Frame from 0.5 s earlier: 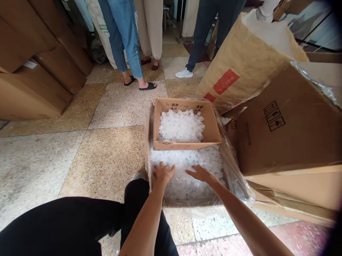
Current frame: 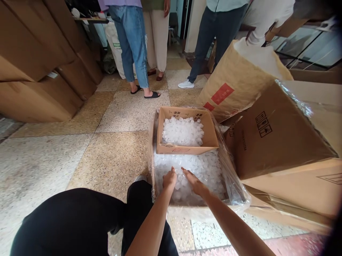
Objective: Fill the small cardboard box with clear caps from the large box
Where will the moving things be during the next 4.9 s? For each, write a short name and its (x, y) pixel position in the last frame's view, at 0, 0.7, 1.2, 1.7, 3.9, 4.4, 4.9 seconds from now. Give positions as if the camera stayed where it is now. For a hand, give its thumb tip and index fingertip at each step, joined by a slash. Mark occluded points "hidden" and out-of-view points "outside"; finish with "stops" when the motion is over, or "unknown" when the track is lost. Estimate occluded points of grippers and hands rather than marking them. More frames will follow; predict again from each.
small open cardboard box: (186, 131) (186, 131) (186, 131) (187, 132) (185, 141) stops
handful of clear caps: (180, 178) (181, 150) (181, 135) hidden hidden hidden hidden
right hand: (182, 170)/(183, 170) (190, 143)/(183, 142) (186, 130)/(196, 125) (184, 150)/(187, 148) (181, 136)/(180, 136) unknown

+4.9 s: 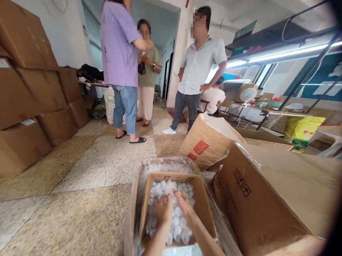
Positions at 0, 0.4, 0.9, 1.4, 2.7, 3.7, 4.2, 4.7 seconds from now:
handful of clear caps: (175, 206) (176, 202) outside hidden hidden hidden hidden hidden
left hand: (166, 195)/(167, 196) (167, 188)/(170, 188) (192, 247)/(194, 246) outside/(154, 247) outside unknown
right hand: (175, 191)/(172, 193) (176, 185)/(173, 186) (209, 246)/(200, 235) (190, 253)/(194, 243) outside outside outside outside

